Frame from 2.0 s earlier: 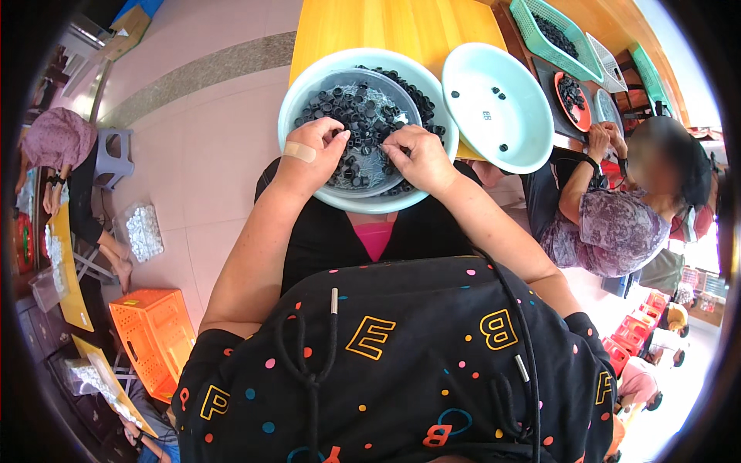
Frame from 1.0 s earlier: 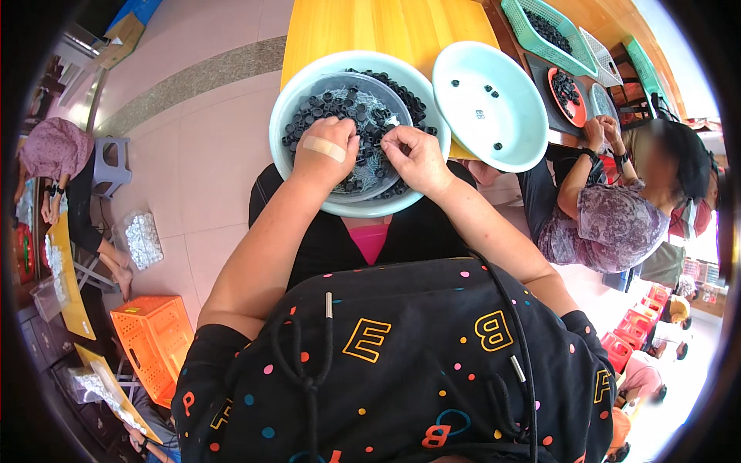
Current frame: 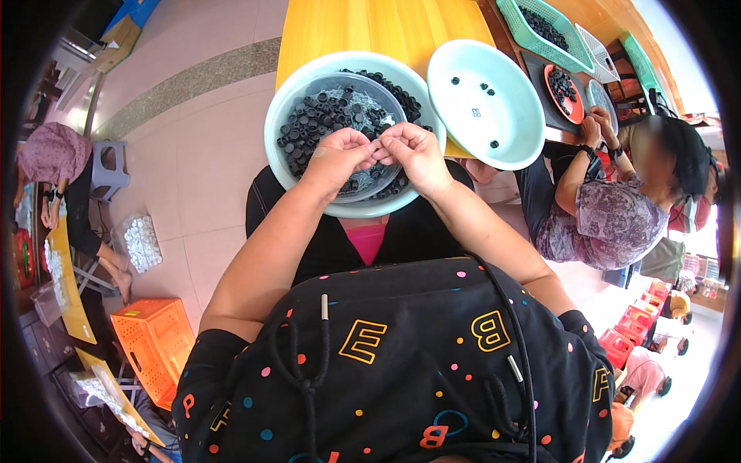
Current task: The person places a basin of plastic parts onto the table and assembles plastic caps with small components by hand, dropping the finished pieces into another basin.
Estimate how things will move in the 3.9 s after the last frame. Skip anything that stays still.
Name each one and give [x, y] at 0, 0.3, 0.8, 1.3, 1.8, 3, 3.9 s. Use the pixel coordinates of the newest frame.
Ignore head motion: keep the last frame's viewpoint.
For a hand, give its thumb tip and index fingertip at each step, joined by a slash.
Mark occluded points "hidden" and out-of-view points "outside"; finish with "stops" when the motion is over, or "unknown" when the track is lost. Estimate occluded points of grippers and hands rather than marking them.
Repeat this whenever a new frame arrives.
small black plastic insert: [376, 144] [377, 146] [377, 140] [379, 141] [380, 140] [387, 138] [393, 134]
left hand: [376, 143]/[373, 141] [371, 140]/[374, 134] [370, 133]/[375, 129] [374, 134]/[378, 130] [377, 133]/[385, 128] [367, 130]/[374, 123] [378, 127]/[388, 116]
right hand: [388, 136]/[384, 137] [395, 130]/[392, 133] [394, 140]/[394, 139] [393, 146]/[395, 144] [388, 143]/[393, 139] [392, 144]/[393, 134] [398, 137]/[400, 127]

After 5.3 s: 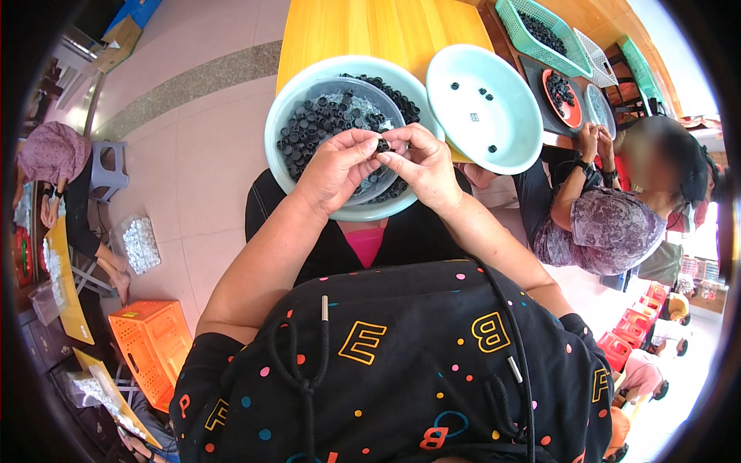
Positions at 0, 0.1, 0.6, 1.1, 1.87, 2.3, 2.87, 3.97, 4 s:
black round plastic cap: [382, 146] [383, 145] [383, 144] [383, 143] [386, 144] [387, 147] hidden [494, 111] [494, 111]
left hand: [373, 137]/[380, 135] [373, 137]/[380, 135] [374, 138]/[382, 128] [377, 140]/[383, 130] [376, 140]/[388, 132] [389, 149]/[398, 136] [385, 159]/[381, 140] [343, 133]/[337, 122] [343, 132]/[337, 122]
right hand: [384, 156]/[388, 137] [386, 154]/[391, 138] [391, 152]/[396, 144] [396, 150]/[400, 142] [395, 148]/[390, 126] [395, 146]/[389, 138] [390, 152]/[383, 145] [379, 166]/[377, 164] [377, 167]/[376, 165]

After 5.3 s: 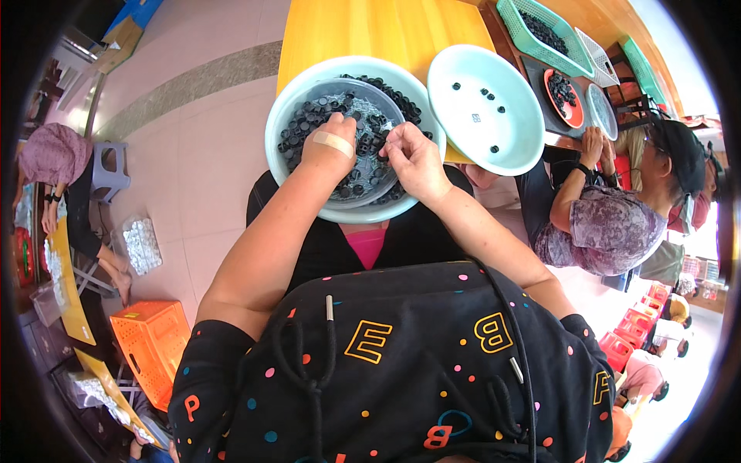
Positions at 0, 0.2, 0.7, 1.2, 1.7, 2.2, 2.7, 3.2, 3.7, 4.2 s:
small black plastic insert: hidden [367, 137] [374, 151] [375, 154] [373, 148] [389, 143] [386, 149] [392, 150] [387, 153] hidden
black round plastic cap: hidden hidden hidden hidden hidden hidden hidden [362, 148] [377, 151] [380, 150]
left hand: [355, 136]/[351, 130] [365, 138]/[359, 135] [372, 147]/[380, 139] [373, 151]/[380, 141] [369, 144]/[376, 137] [333, 129]/[333, 119] [358, 159]/[351, 154] [368, 152]/[363, 143] [376, 156]/[383, 140] [378, 155]/[388, 138]
right hand: [391, 145]/[391, 140] [389, 147]/[390, 143] [386, 152]/[388, 148] [388, 156]/[387, 153] [383, 153]/[383, 143] [389, 151]/[388, 138] [391, 155]/[394, 148] stops

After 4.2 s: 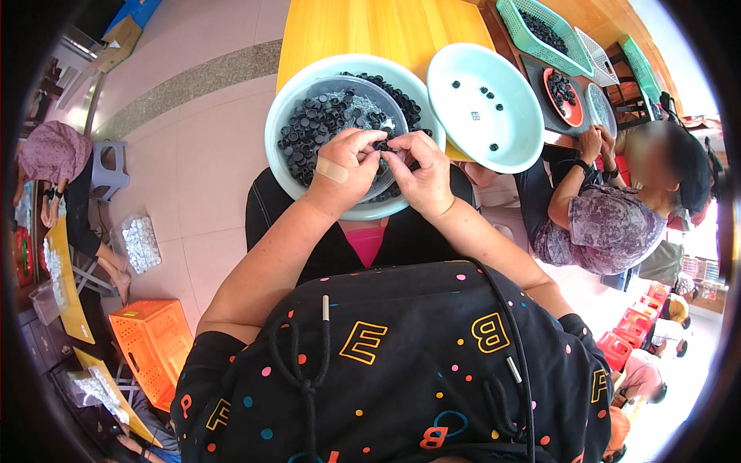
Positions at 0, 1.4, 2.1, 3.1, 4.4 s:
black round plastic cap: [380, 146] [377, 152] [381, 152] [381, 157] [469, 133]
left hand: [378, 151]/[387, 134] [370, 142]/[381, 137] [375, 138]/[390, 139] [376, 145]/[390, 149] [352, 144]/[350, 135]

